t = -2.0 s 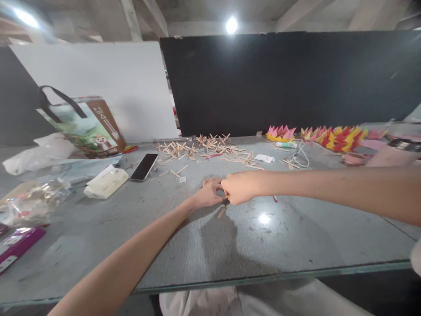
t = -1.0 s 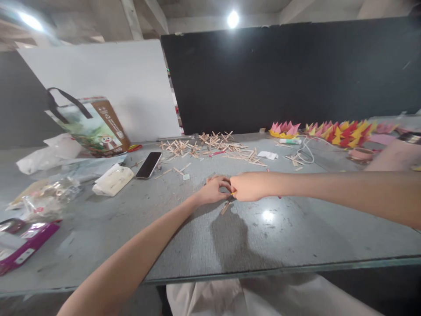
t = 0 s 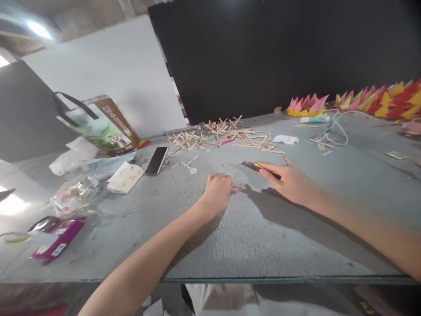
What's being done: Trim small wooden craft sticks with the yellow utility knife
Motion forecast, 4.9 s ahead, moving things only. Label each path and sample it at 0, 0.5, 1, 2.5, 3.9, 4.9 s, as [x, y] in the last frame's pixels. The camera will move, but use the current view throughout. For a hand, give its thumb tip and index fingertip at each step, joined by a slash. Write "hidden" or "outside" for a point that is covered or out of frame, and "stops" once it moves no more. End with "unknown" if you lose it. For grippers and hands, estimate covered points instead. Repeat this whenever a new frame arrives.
yellow and black utility knife: [261, 169] [259, 170] [260, 171] [264, 190] [256, 192] [262, 188]
small wooden craft stick: [237, 188] [241, 185] [244, 192] [244, 196] stops
left hand: [234, 187]/[231, 192] [240, 185]/[239, 189] [242, 193]/[238, 197] [238, 193]/[234, 193] stops
right hand: [263, 171]/[254, 166] [260, 173]/[253, 169] [260, 174]/[253, 169] [265, 192]/[252, 190] [259, 193]/[250, 195] [259, 192]/[250, 190]

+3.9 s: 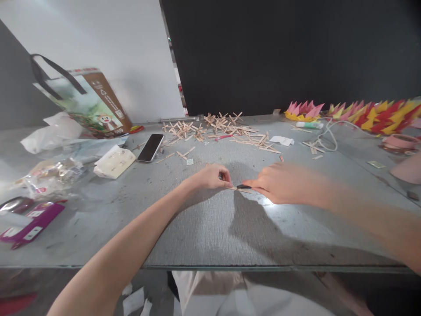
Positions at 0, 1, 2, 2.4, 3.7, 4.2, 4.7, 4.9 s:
yellow and black utility knife: [251, 187] [258, 183] [257, 168] [263, 158] [253, 173] stops
small wooden craft stick: [239, 190] [238, 192] [237, 198] [240, 162] [227, 154] stops
left hand: [233, 187]/[228, 186] [231, 187]/[228, 185] [227, 190]/[226, 189] [234, 168]/[234, 174] [239, 164]/[236, 145] [239, 167]/[236, 147] [239, 168]/[236, 150] [241, 166]/[240, 152]
right hand: [255, 187]/[245, 189] [255, 187]/[245, 185] [257, 167]/[250, 164] [264, 160]/[258, 150] [255, 178]/[243, 161] stops

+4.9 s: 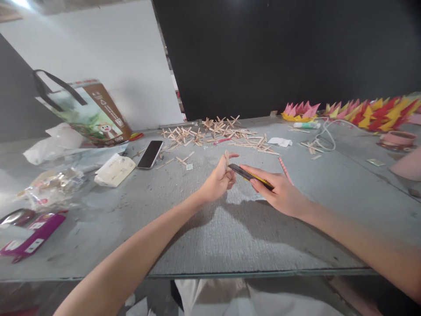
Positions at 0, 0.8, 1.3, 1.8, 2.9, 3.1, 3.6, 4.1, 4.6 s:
yellow and black utility knife: [252, 177] [253, 180] [253, 181] [251, 180] [259, 171] [268, 160] [254, 170] [251, 175] [253, 169]
small wooden craft stick: [227, 162] [228, 162] [226, 162] [226, 161] [231, 165] [234, 165] [245, 177] [244, 183] [246, 184]
left hand: [240, 170]/[239, 156] [238, 175]/[242, 158] [238, 173]/[240, 155] [239, 169]/[237, 155] [240, 176]/[240, 161] [243, 176]/[242, 168] [249, 188]/[250, 184] [248, 193]/[253, 182] [247, 193]/[251, 186]
right hand: [253, 181]/[240, 167] [254, 179]/[242, 167] [253, 179]/[240, 168] [252, 179]/[240, 168] [260, 168]/[249, 155] [268, 159]/[261, 150] [246, 181]/[249, 174] [249, 180]/[248, 179] [248, 179]/[254, 180]

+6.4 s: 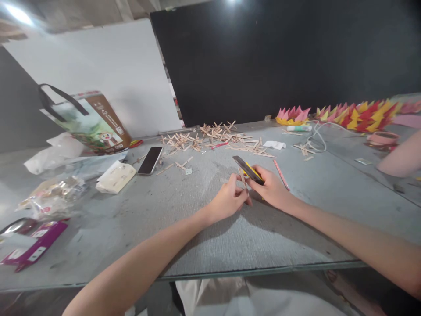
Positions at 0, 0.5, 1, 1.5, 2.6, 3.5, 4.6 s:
yellow and black utility knife: [250, 171] [249, 172] [248, 173] [254, 177] [256, 177] [256, 182] [259, 171]
small wooden craft stick: [243, 181] [242, 180] [242, 179] [229, 168] [229, 166] [228, 164] [237, 171]
left hand: [250, 193]/[246, 186] [250, 194]/[245, 187] [249, 192]/[245, 186] [238, 181]/[233, 169] [235, 173]/[235, 167] [234, 174]/[233, 166] [243, 183]/[242, 174]
right hand: [248, 180]/[247, 179] [245, 180]/[245, 179] [243, 181]/[245, 180] [255, 182]/[243, 169] [255, 179]/[244, 171] [252, 178]/[241, 173] [247, 179]/[248, 176]

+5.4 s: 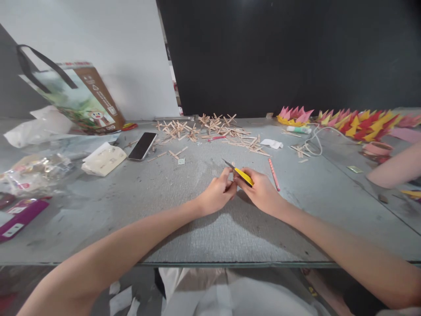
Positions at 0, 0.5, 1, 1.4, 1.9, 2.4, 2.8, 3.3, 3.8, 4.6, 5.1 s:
yellow and black utility knife: [241, 174] [251, 165] [246, 172] [245, 174] [244, 175] [243, 179] [243, 180] [251, 170] [245, 173] [241, 176] [241, 177]
small wooden craft stick: [232, 176] [223, 160] [220, 158] [221, 159] [222, 160] [221, 159] [220, 159] [224, 160] [220, 156] stops
left hand: [236, 186]/[238, 177] [229, 169]/[223, 167] [226, 166]/[220, 164] [226, 168]/[221, 162] [226, 168]/[222, 164] [227, 168]/[221, 164] [226, 168]/[222, 164] [228, 168]/[223, 163] [225, 166]/[220, 163] [226, 170]/[222, 160] [225, 171]/[222, 161]
right hand: [234, 178]/[236, 181] [246, 171]/[245, 162] [244, 177]/[240, 172] [244, 178]/[239, 171] [244, 180]/[233, 168] [240, 176]/[232, 168] [240, 175]/[232, 167] [249, 168]/[242, 157] [244, 179]/[236, 166] [241, 182]/[232, 168] [241, 182]/[232, 168]

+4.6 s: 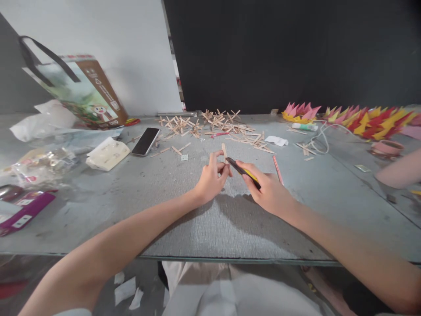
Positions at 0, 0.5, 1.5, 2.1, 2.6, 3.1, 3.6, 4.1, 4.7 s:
yellow and black utility knife: [245, 173] [245, 173] [246, 171] [256, 159] [253, 162] [253, 163] [247, 171] [246, 173] [245, 174]
small wooden craft stick: [225, 154] [224, 155] [214, 151] [241, 173] [240, 177] [229, 161] [224, 158] stops
left hand: [229, 166]/[226, 156] [229, 167]/[225, 157] [215, 160]/[216, 151] [237, 180]/[240, 176] [240, 179]/[241, 183] [231, 166]/[231, 165] [229, 167]/[225, 155] stops
right hand: [246, 178]/[236, 164] [245, 179]/[236, 165] [244, 175]/[239, 166] [249, 165]/[252, 175] [246, 168]/[246, 175] [246, 169]/[247, 174] [244, 175]/[238, 163] [244, 177]/[235, 165] [243, 178]/[234, 167]

